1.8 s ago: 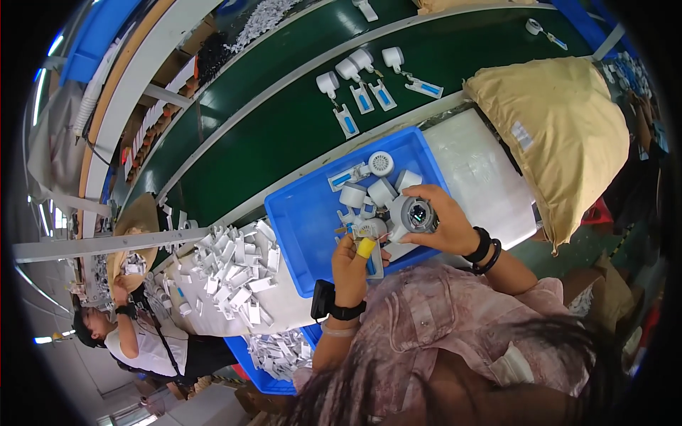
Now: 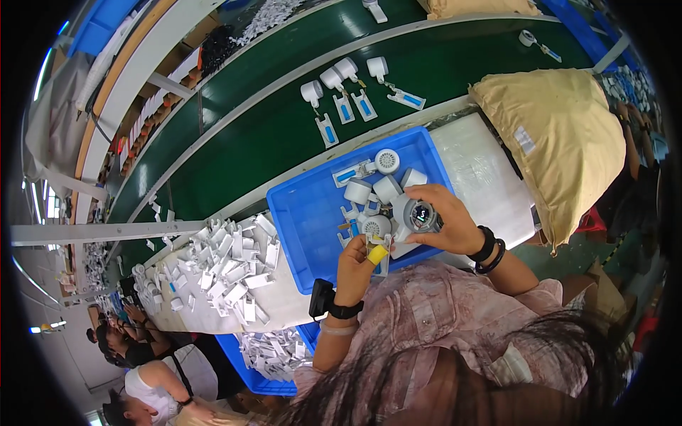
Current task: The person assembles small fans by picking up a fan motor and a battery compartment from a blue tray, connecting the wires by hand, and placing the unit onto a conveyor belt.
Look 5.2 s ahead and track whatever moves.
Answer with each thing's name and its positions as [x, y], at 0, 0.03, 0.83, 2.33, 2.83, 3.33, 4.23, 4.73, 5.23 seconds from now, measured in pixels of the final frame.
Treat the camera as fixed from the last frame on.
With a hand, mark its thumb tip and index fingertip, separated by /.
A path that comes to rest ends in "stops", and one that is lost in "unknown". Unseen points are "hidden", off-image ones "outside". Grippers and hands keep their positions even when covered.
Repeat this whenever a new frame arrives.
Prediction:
white mini fan with battery handle: [405, 222] [403, 221] [305, 181] [207, 190] stops
white mini fan with battery handle: [319, 112] [319, 112] [319, 112] [309, 155] [377, 217] [397, 251] [379, 224] [388, 226] [394, 228]
left hand: [381, 247]/[381, 235] [381, 247]/[381, 235] [334, 213]/[338, 207] [314, 154]/[316, 145] [377, 229]/[389, 211] [376, 269]/[389, 248] [369, 222]/[372, 206] [385, 234]/[384, 210] [393, 240]/[394, 222]
right hand: [411, 241]/[411, 194] [411, 241]/[411, 194] [371, 210]/[360, 170] [371, 172]/[361, 150] [390, 225]/[387, 189] [414, 258]/[400, 249] [406, 222]/[408, 217] [411, 228]/[411, 224] [411, 232]/[407, 228]

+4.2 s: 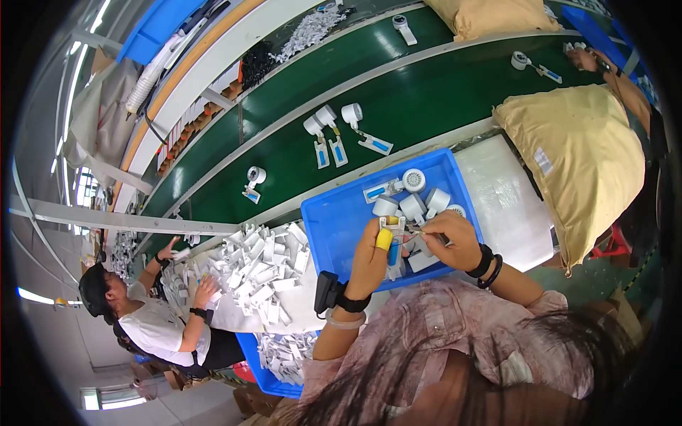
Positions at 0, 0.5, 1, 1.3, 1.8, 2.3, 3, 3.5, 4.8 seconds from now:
white mini fan with battery handle: [399, 236] [407, 240] [411, 241] [412, 241] [413, 244] [413, 241] [417, 235] [412, 239] [390, 126]
white mini fan with battery handle: [318, 138] [318, 138] [318, 138] [318, 138] [318, 138] [318, 138] [318, 138] [318, 138] [265, 165]
left hand: [391, 235]/[394, 220] [404, 247]/[405, 224] [410, 252]/[413, 235] [412, 255]/[414, 236] [417, 253]/[416, 235] [414, 248]/[416, 239] [402, 251]/[402, 240] [400, 255]/[401, 243] [281, 183]/[267, 185]
right hand: [425, 237]/[426, 232] [428, 242]/[428, 238] [428, 246]/[424, 241] [431, 245]/[426, 242] [428, 247]/[428, 241] [428, 250]/[428, 240] [427, 244]/[431, 211] [424, 249]/[424, 215] [389, 117]/[399, 118]

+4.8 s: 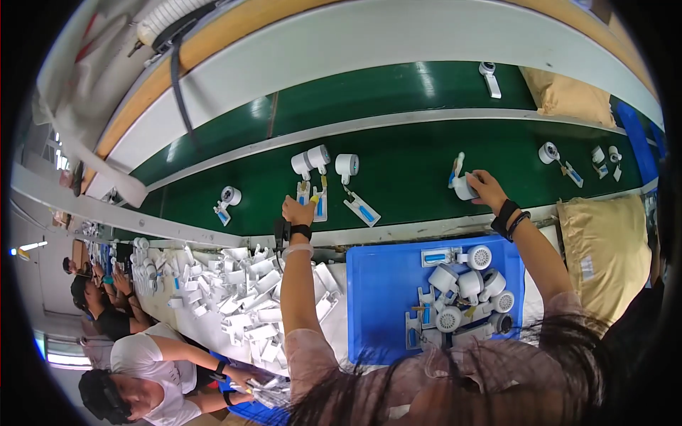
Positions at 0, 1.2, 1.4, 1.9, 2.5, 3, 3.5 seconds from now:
white mini fan with battery handle: [462, 183] [487, 214] stops
white mini fan with battery handle: [303, 176] [483, 319] [503, 352] [528, 382] [519, 348] [526, 347] [524, 343]
left hand: [309, 198]/[291, 195] [434, 307]/[436, 291] [465, 327]/[470, 312] [470, 369]/[480, 352] [480, 326]/[485, 307] [487, 337]/[499, 316] [490, 340]/[499, 321]
right hand: [467, 174]/[470, 175] [462, 284]/[462, 260] [475, 314]/[471, 309] [490, 349]/[484, 344] [508, 323]/[514, 322] [506, 330]/[511, 328] [504, 333]/[511, 332]

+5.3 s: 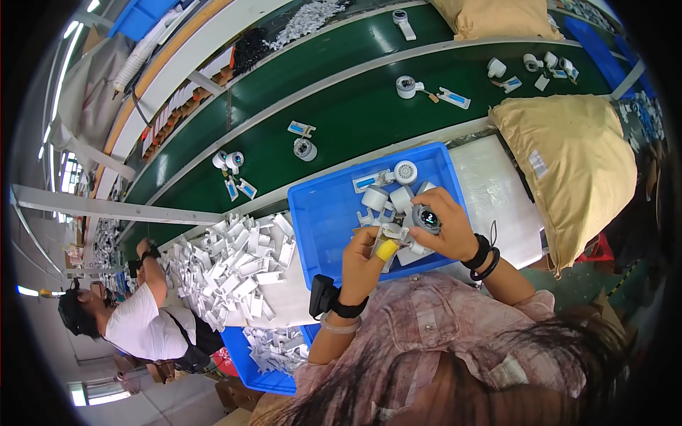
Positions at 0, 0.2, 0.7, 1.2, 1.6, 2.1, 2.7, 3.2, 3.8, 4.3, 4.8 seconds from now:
white mini fan with battery handle: [408, 227] [409, 234] [375, 249] [271, 211] [310, 134] [313, 154] stops
white mini fan with battery handle: [225, 173] [225, 173] [225, 173] [225, 173] [225, 173] [164, 185] [248, 258] [230, 290] [339, 281] [368, 271] [388, 246]
white mini fan with battery handle: [240, 175] [240, 175] [240, 175] [240, 175] [240, 175] [182, 183] [250, 253] [314, 279] stops
left hand: [392, 244]/[389, 233] [392, 248]/[391, 238] [365, 259]/[366, 249] [283, 218]/[284, 209] [242, 185]/[225, 187] [235, 177]/[234, 177] [277, 239]/[276, 226] [275, 246]/[278, 241] [301, 304]/[314, 289] [341, 287]/[342, 269] [376, 263]/[375, 244]
right hand: [414, 232]/[416, 202] [411, 235]/[416, 206] [388, 247]/[389, 216] [328, 181]/[330, 170] [352, 116]/[362, 119] [366, 122]/[373, 116] [366, 193]/[364, 187] [366, 230]/[364, 228] [329, 291]/[323, 284] [371, 305]/[375, 299] [405, 264]/[402, 255]

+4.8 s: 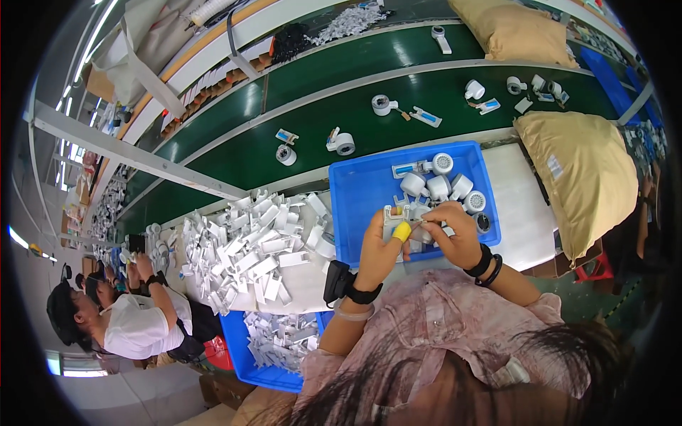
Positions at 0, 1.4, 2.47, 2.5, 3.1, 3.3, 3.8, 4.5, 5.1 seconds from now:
white mini fan with battery handle: [405, 224] [424, 240] [419, 234] [419, 233] [424, 226] [428, 227] [434, 227] [442, 216] [447, 200]
left hand: [401, 228]/[401, 210] [422, 254]/[421, 227] [419, 242]/[420, 233] [419, 240]/[420, 234] [421, 241]/[417, 226] [421, 242]/[425, 234] [424, 242]/[427, 235] [438, 229]/[437, 222] [433, 231]/[430, 221]
right hand: [428, 227]/[427, 217] [437, 243]/[438, 240] [432, 240]/[433, 234] [433, 240]/[433, 234] [433, 237]/[433, 231] [435, 241]/[435, 232] [435, 244]/[438, 236] [441, 206]/[429, 205] [436, 200]/[436, 191]

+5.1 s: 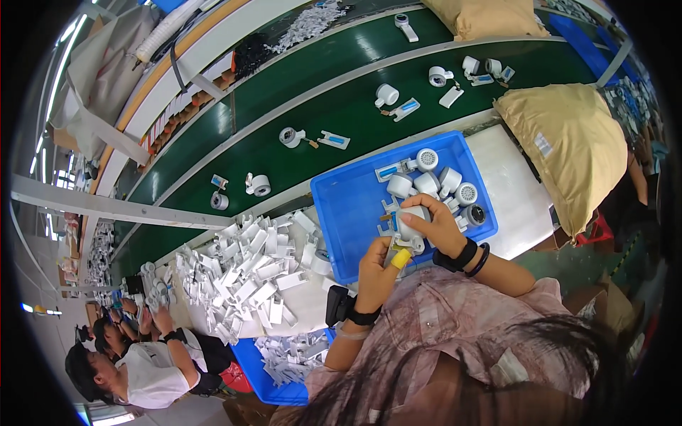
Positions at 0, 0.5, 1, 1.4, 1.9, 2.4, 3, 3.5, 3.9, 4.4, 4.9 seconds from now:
white mini fan with battery handle: [410, 230] [388, 212] [363, 180] [355, 128] [335, 121] stops
white mini fan with battery handle: [307, 138] [307, 138] [307, 138] [307, 138] [294, 106] [378, 178] [409, 200] [417, 213] [413, 212] [420, 209] [425, 210]
left hand: [405, 252]/[402, 242] [393, 242]/[391, 233] [381, 223]/[381, 211] [313, 164]/[309, 162] [287, 135]/[291, 131] [388, 199]/[389, 191] [387, 219]/[379, 199] [397, 221]/[391, 208] [402, 222]/[397, 209] [418, 231]/[412, 208] [422, 227]/[419, 208]
right hand: [404, 220]/[404, 209] [388, 217]/[390, 191] [369, 191]/[368, 165] [352, 120]/[359, 121] [361, 130]/[354, 116] [387, 194]/[370, 178] [420, 215]/[408, 211] [430, 225]/[426, 220] [424, 216]/[427, 212] [431, 221]/[431, 215] [433, 221]/[434, 215]

